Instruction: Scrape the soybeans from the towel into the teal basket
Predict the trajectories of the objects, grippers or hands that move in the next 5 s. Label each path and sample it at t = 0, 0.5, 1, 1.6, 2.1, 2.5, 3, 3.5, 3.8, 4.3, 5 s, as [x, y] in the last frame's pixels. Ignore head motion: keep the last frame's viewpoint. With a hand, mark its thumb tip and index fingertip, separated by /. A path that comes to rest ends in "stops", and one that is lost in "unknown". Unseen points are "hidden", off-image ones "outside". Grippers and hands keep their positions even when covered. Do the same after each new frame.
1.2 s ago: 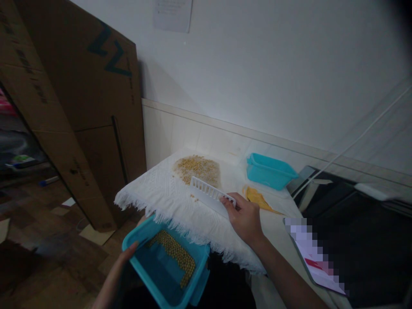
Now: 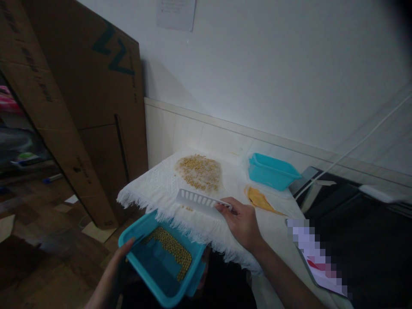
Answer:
white slotted plastic scraper: [203, 205] [195, 220] [217, 186] [213, 190] [216, 195] [219, 195] [217, 198] [213, 197] [209, 201] [203, 215] [211, 190]
right hand: [217, 205]/[215, 208] [214, 217]/[212, 222] [228, 187]/[227, 191] [225, 190]/[224, 193] [228, 197]/[227, 200] [231, 198]/[231, 203] [229, 202]/[228, 206] [225, 201]/[224, 204] [221, 204]/[220, 208] [218, 216]/[216, 220] [222, 191]/[222, 195]

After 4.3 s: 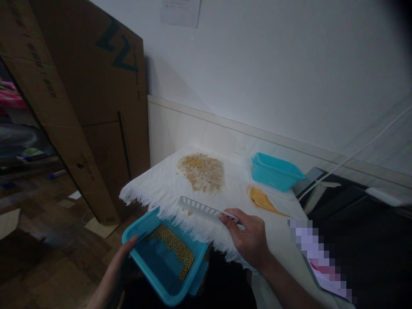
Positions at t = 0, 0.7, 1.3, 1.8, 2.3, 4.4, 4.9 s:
white slotted plastic scraper: [206, 214] [213, 189] [211, 190] [212, 192] [211, 194] [213, 200] [218, 179]
right hand: [221, 215]/[219, 218] [226, 190]/[225, 194] [224, 192]/[223, 195] [225, 195]/[224, 198] [224, 197]/[223, 202] [225, 199]/[225, 204] [229, 173]/[233, 178]

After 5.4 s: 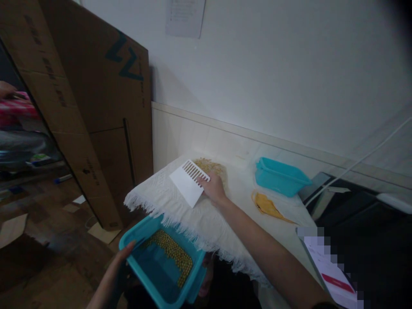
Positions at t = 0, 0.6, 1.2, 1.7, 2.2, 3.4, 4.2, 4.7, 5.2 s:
white slotted plastic scraper: [189, 182] [218, 180] [215, 171] [207, 175] [206, 178] [199, 185] [199, 185] [202, 184] [199, 187]
pile of soybeans and grains: [209, 167] [196, 168] [203, 177] [207, 174] [210, 169] stops
right hand: [199, 178]/[199, 180] [226, 178]/[229, 181] [225, 172]/[226, 175] [218, 176]/[217, 178] [214, 180]/[214, 183] [208, 186]/[208, 188] [210, 184]/[210, 186] stops

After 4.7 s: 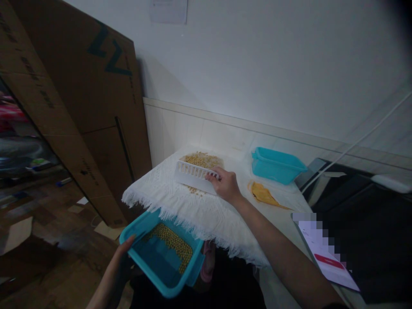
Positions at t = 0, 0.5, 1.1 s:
white slotted plastic scraper: [196, 177] [193, 180] [190, 183]

